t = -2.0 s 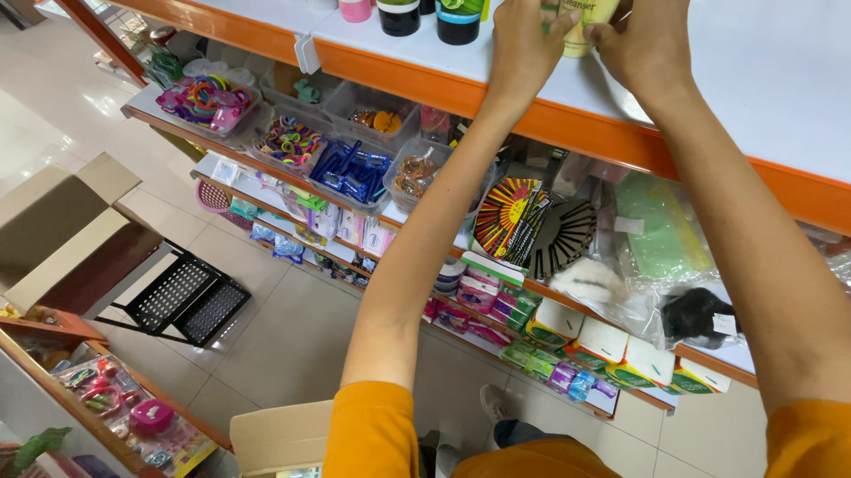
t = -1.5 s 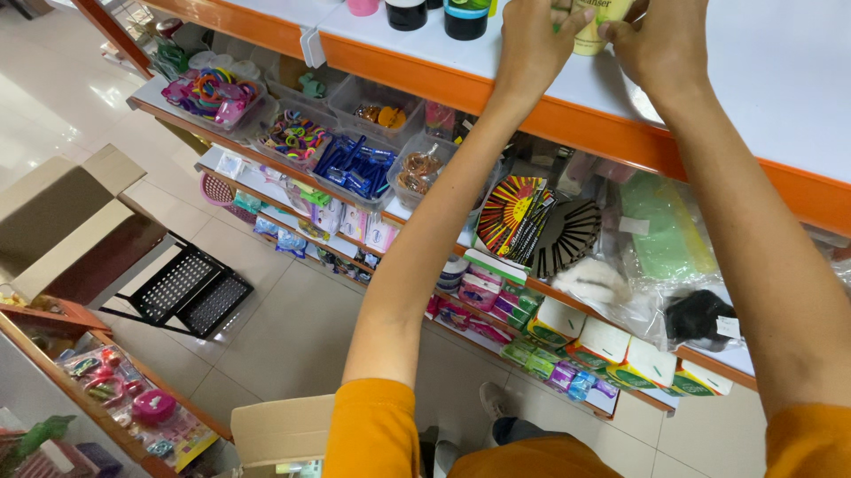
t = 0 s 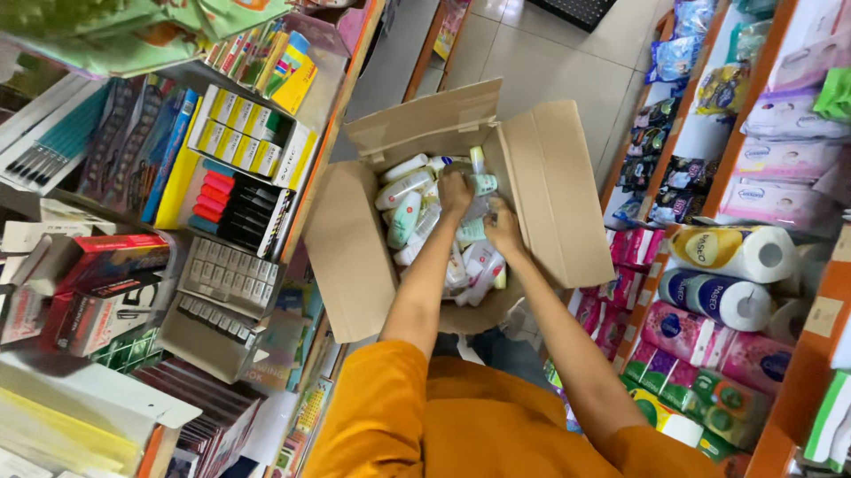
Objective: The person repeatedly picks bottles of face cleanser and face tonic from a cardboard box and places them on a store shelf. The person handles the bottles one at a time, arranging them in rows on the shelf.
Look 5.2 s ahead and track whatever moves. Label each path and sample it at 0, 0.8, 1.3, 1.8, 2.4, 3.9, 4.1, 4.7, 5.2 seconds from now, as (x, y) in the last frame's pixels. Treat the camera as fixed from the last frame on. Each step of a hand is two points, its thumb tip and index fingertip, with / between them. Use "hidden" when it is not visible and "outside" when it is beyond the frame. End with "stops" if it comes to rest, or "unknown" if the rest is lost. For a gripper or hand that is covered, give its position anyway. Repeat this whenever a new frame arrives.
yellow face tonic bottle: hidden hidden hidden hidden (414, 191) (419, 173) (425, 161) (435, 155) (453, 155)
left hand: (469, 171)/(465, 166) (418, 180)/(406, 176) (412, 158)/(387, 159) (416, 159)/(384, 156) (396, 160)/(392, 162) (430, 168)/(424, 146) (443, 134)/(434, 121) (457, 129)/(448, 115) (429, 155)/(430, 151)
right hand: (487, 213)/(487, 198) (447, 181)/(434, 160) (456, 183)/(456, 174) (448, 162)/(449, 143) (466, 172)/(484, 162) (434, 198)/(432, 179) (438, 198)/(436, 182) (445, 196)/(446, 177) (456, 186)/(460, 171)

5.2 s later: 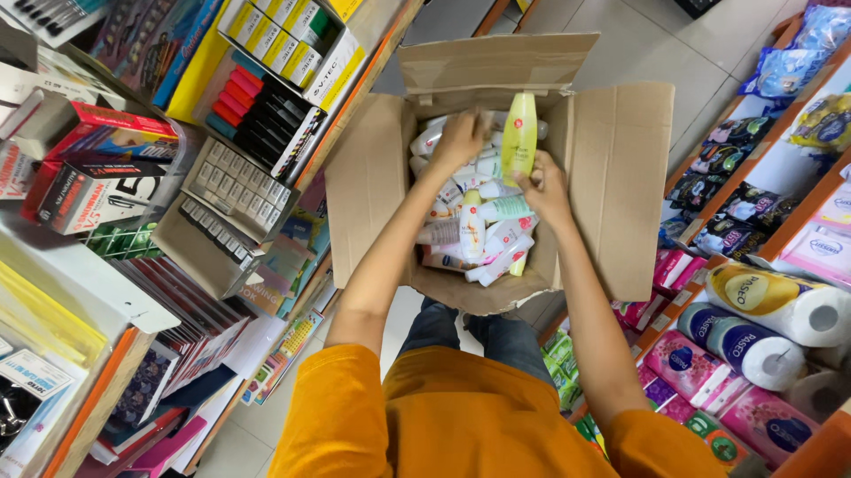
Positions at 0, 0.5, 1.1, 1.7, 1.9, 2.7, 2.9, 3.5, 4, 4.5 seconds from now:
yellow face tonic bottle: (519, 138) (520, 159) (536, 157) stops
left hand: (491, 130)/(493, 126) (476, 214)/(466, 200) (456, 158)/(454, 136) (449, 175)/(450, 148) (473, 197)/(469, 183) (490, 262)/(484, 222) (479, 250)/(476, 207) (463, 209)/(447, 172) (459, 175)/(451, 158) (457, 174)/(459, 156)
right hand: (512, 174)/(521, 158) (524, 186)/(530, 170) (488, 193)/(481, 180) (514, 229)/(503, 228) (513, 236)/(495, 229) (548, 211)/(528, 200) (554, 215)/(533, 205) (496, 241)/(487, 232) (434, 259)/(433, 243) (508, 225)/(507, 206)

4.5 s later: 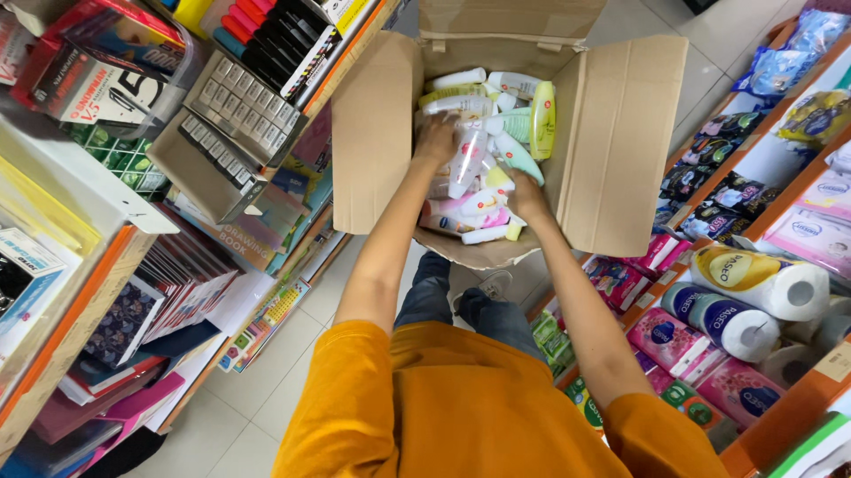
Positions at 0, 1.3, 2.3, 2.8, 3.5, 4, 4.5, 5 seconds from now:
yellow face tonic bottle: (543, 119) (534, 97) outside outside hidden hidden hidden hidden
left hand: (458, 136)/(461, 119) (523, 133)/(522, 91) (740, 113)/(790, 167) outside unknown
right hand: (505, 192)/(504, 173) (557, 62)/(550, 52) outside unknown

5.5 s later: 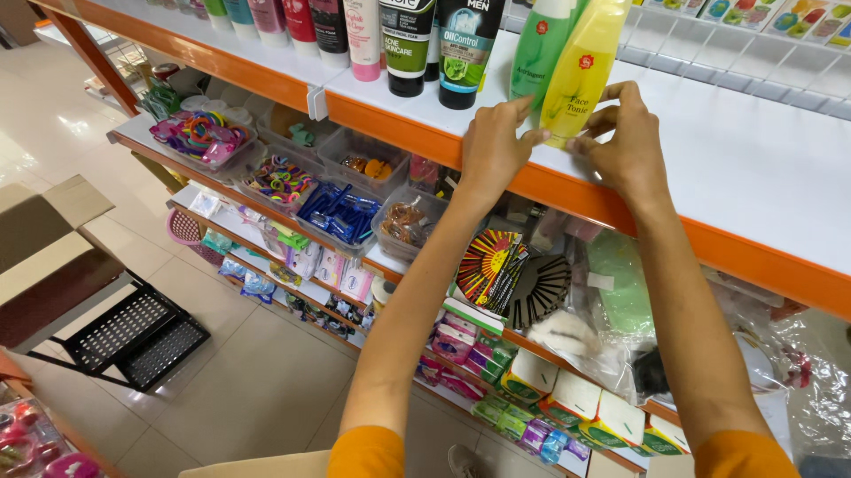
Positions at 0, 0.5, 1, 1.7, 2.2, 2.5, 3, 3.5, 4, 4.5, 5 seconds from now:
yellow face tonic bottle: (581, 76) (584, 73) (583, 73) (557, 72) stops
left hand: (551, 136)/(531, 93) (557, 133)/(548, 101) (555, 132)/(544, 109) (442, 175)/(442, 158) (209, 470)/(201, 459) outside outside outside outside outside outside
right hand: (568, 146)/(598, 106) (565, 138)/(590, 113) (564, 137)/(591, 111) (456, 184)/(469, 181) (221, 467)/(205, 474) outside outside outside outside outside outside

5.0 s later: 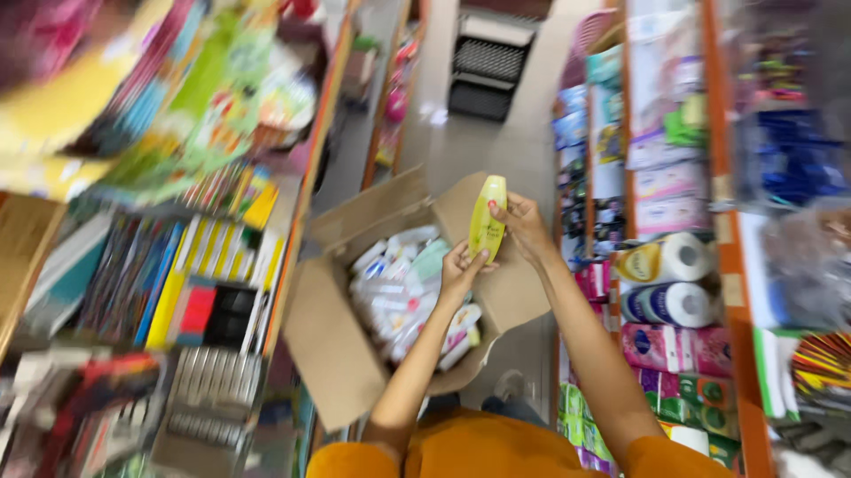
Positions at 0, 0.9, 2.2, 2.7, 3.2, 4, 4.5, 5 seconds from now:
yellow face tonic bottle: (488, 220) outside outside outside stops
left hand: (489, 251)/(485, 237) outside outside outside (599, 246)/(602, 214) (394, 287)/(386, 271) (397, 245)/(394, 254) (397, 242)/(392, 248)
right hand: (488, 207)/(487, 196) outside unknown

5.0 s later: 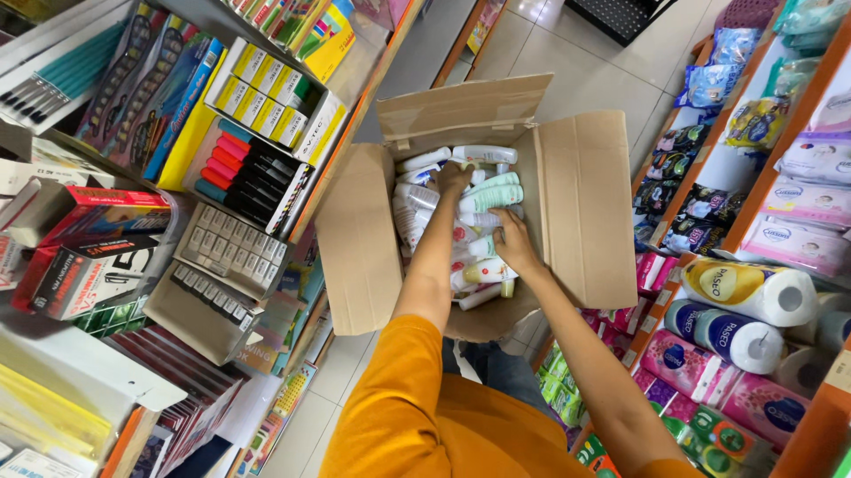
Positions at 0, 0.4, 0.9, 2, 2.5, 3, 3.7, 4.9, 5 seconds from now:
yellow face tonic bottle: hidden (469, 164) (495, 192) (563, 182) outside hidden hidden hidden hidden
left hand: (476, 165)/(464, 169) (466, 167)/(455, 161) (476, 152)/(492, 137) (577, 126)/(607, 114) outside unknown
right hand: (496, 231)/(487, 209) (494, 218)/(490, 197) (511, 197)/(488, 188) (575, 209)/(585, 178) outside outside unknown

